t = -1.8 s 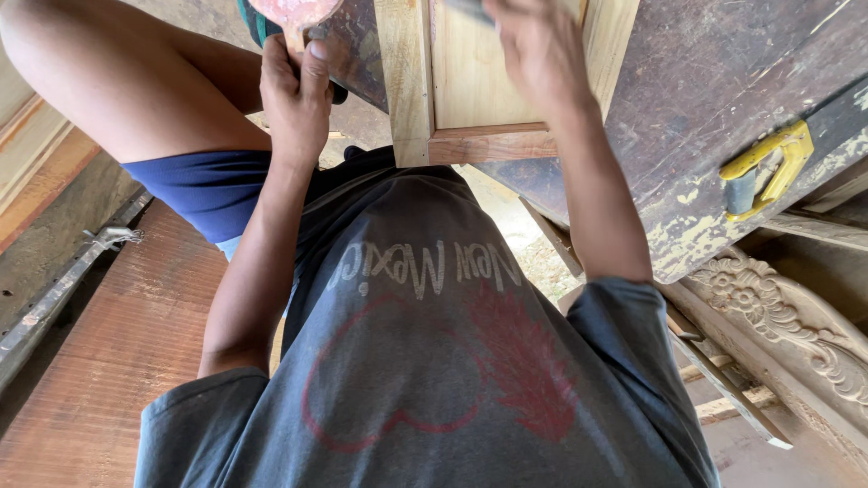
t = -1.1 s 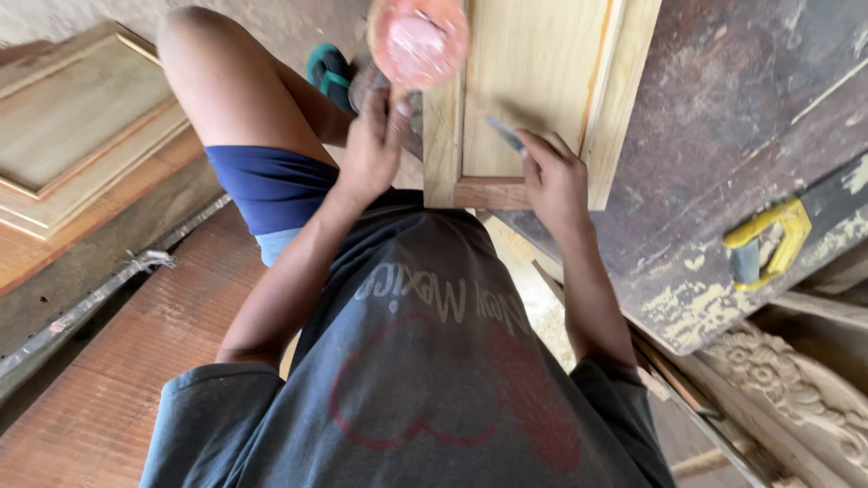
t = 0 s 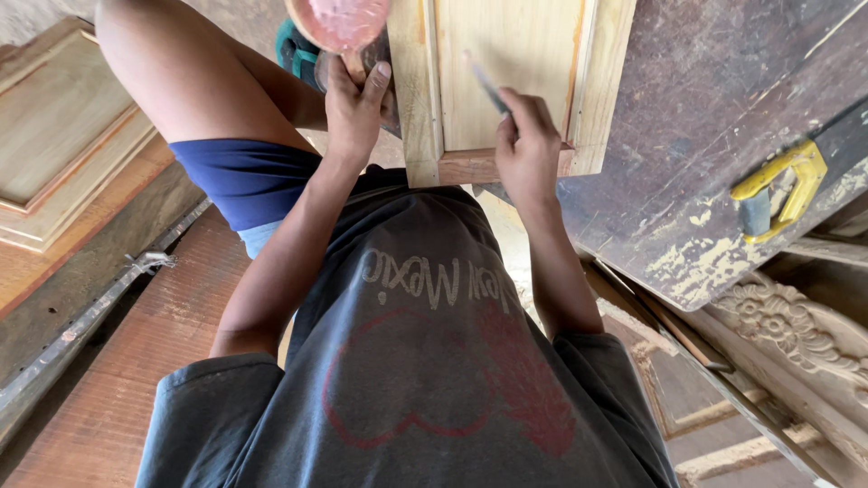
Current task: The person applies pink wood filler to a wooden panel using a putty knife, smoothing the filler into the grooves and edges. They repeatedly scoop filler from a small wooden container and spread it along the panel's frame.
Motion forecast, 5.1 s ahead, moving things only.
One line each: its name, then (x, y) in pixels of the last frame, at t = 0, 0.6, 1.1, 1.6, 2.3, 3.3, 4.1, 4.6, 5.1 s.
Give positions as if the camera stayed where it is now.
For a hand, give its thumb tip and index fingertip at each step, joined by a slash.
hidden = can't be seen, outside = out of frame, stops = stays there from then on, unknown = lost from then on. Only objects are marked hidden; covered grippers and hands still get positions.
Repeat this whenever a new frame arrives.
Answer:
round wooden scoop of pink filler: (339, 14) outside outside outside outside outside (367, 19) (350, 21) (360, 35)
putty knife with dark handle: (494, 94) (628, 55) (633, 49) (470, 61) (471, 71) (452, 108) (446, 108) (461, 73) hidden
light wooden framed door panel: (509, 68) outside outside (517, 35) stops
left hand: (384, 69)/(369, 61) outside outside (378, 22)/(372, 20) (385, 49)/(375, 42) (386, 59)/(377, 51) (392, 67)/(382, 61) (382, 72)/(371, 61) (385, 76)/(374, 70)
right hand: (515, 111)/(513, 86) (628, 80)/(638, 69) (621, 75)/(629, 66) (483, 86)/(479, 59) (479, 100)/(474, 85) (460, 148)/(456, 134) (453, 146)/(453, 129) (465, 111)/(463, 93) (475, 72)/(474, 69)

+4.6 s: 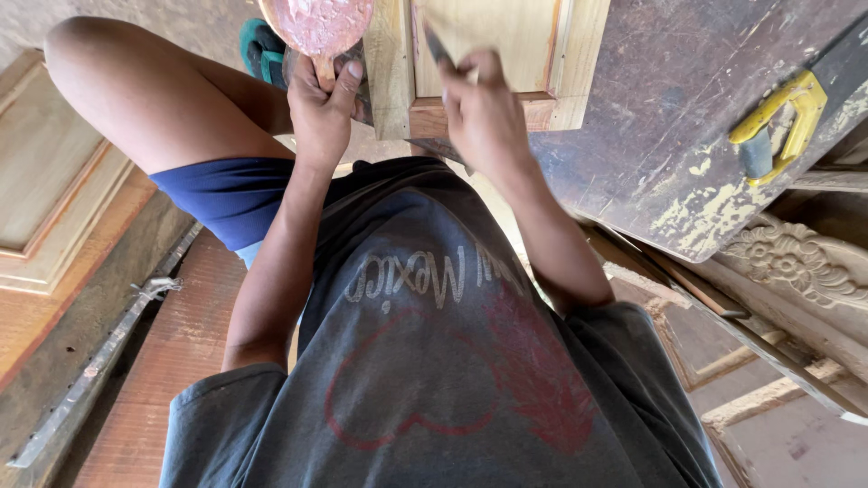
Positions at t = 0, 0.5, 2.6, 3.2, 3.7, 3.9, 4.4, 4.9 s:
round wooden scoop of pink filler: (317, 16) (330, 30) (308, 41) outside outside outside (182, 29) (208, 157)
putty knife with dark handle: (441, 54) hidden (474, 18) outside (565, 59) (512, 98) (541, 116) (394, 104)
light wooden framed door panel: (491, 41) (491, 41) (491, 41) outside outside outside outside outside
left hand: (358, 66)/(345, 56) (363, 69)/(350, 65) (343, 69)/(332, 59) outside outside outside (253, 68)/(240, 60) (258, 181)/(254, 173)
right hand: (450, 94)/(445, 76) (455, 51)/(454, 48) (483, 17)/(492, 27) (628, 4)/outside (563, 85)/(568, 74) (514, 106)/(519, 96) (538, 122)/(543, 107) (412, 108)/(393, 100)

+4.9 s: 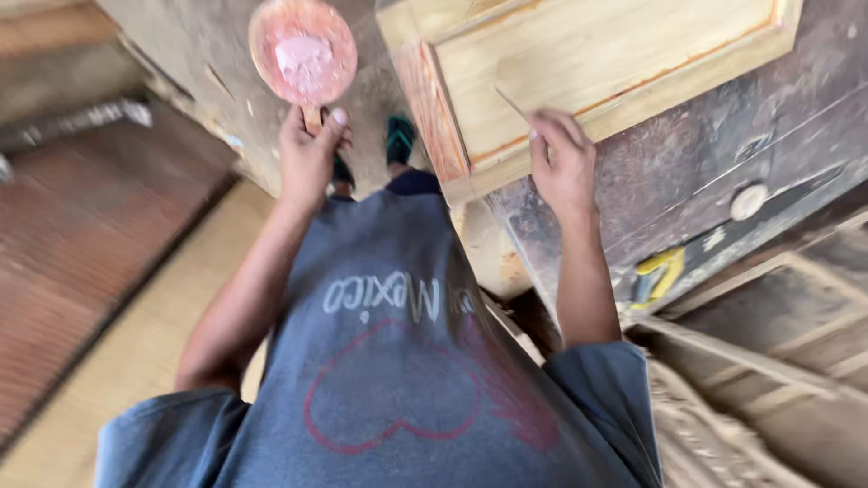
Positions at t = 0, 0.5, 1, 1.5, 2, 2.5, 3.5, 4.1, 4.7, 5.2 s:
round wooden scoop of pink filler: (304, 54) (307, 118) (300, 130) (312, 131) (314, 131) (311, 130) (320, 124) stops
putty knife with dark handle: (525, 118) (478, 51) (488, 48) (488, 53) (481, 54) (493, 57) (493, 52) (484, 54) (516, 41) (492, 50)
left hand: (340, 108)/(331, 99) (345, 151)/(335, 152) (340, 164)/(331, 164) (349, 164)/(340, 165) (350, 163)/(341, 160) stops
right hand: (534, 129)/(530, 115) (499, 63)/(484, 49) (492, 57)/(483, 49) (500, 58)/(473, 45) (495, 68)/(474, 52) (500, 64)/(486, 51) (492, 57)/(474, 45) (489, 63)/(465, 49) (516, 52)/(493, 38) (496, 58)/(470, 44)

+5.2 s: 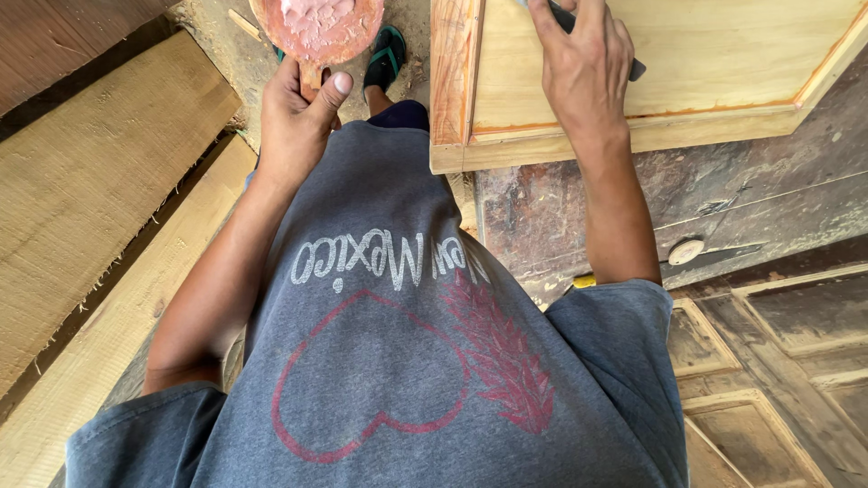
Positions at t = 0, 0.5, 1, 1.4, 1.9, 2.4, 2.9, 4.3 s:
round wooden scoop of pink filler: (317, 20) (323, 17) (328, 16) (328, 17) (335, 5) outside outside outside
putty knife with dark handle: (559, 15) (578, 16) (555, 14) (568, 19) (626, 30) (515, 42) (502, 39) (435, 25)
left hand: (349, 78)/(337, 66) (351, 73)/(341, 58) (355, 73)/(345, 59) (355, 74)/(344, 63) (360, 64)/(348, 47) outside outside outside
right hand: (558, 26)/outside (572, 26)/outside (551, 27)/outside (559, 28)/outside (603, 41)/(593, 8) (518, 62)/(532, 34) (508, 64)/(520, 36) (428, 74)/(450, 28)

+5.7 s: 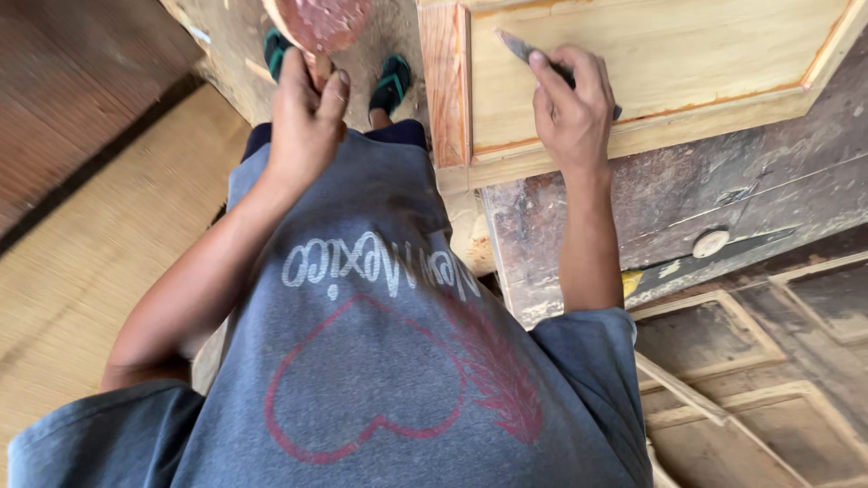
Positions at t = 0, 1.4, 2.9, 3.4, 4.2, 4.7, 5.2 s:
round wooden scoop of pink filler: (319, 16) (313, 54) (313, 57) (312, 55) (325, 50) outside outside
putty knife with dark handle: (540, 60) (529, 45) (545, 34) (565, 32) (619, 49) (549, 73) (510, 77)
left hand: (341, 76)/(325, 74) (344, 98)/(329, 96) (345, 95)/(329, 97) (341, 92)/(327, 96) (352, 95)/(338, 88) (334, 65)/(324, 43) (290, 54)/(281, 33)
right hand: (542, 83)/(536, 55) (530, 51)/(513, 33) (537, 41)/(519, 17) (552, 42)/(535, 22) (612, 53)/(591, 33) (551, 82)/(563, 56) (508, 93)/(516, 66)

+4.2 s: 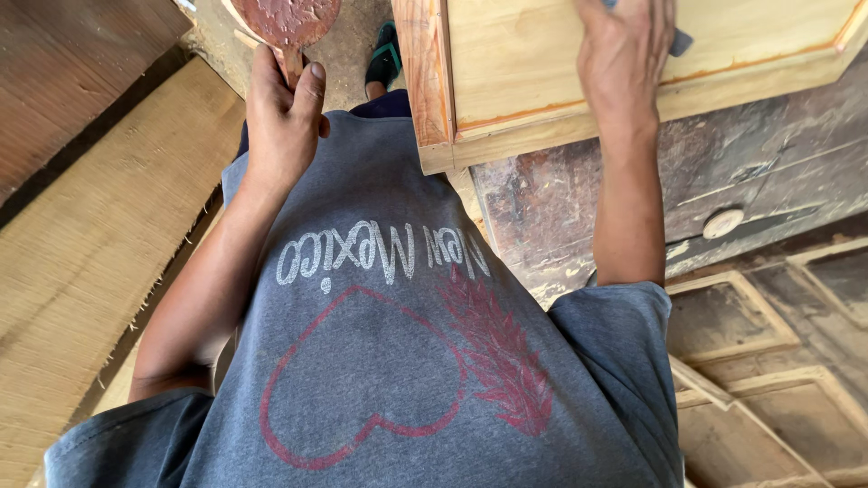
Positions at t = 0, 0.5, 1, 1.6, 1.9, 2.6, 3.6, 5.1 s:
round wooden scoop of pink filler: (282, 14) outside outside outside outside outside outside (309, 11)
putty knife with dark handle: (618, 5) (541, 35) (498, 42) (477, 36) (491, 36) (464, 56) (482, 18) (484, 40)
left hand: (316, 65)/(302, 58) (292, 31)/(281, 5) (242, 19)/outside (240, 15)/outside (258, 26)/(250, 9) (388, 82)/(376, 53) (351, 76)/(336, 42) (338, 74)/(324, 59)
right hand: (611, 10)/outside (544, 46)/(556, 15) (496, 60)/(504, 28) (484, 51)/(490, 19) (500, 51)/(500, 21) (479, 82)/(480, 47) (497, 47)/(492, 15) (490, 58)/(478, 40)

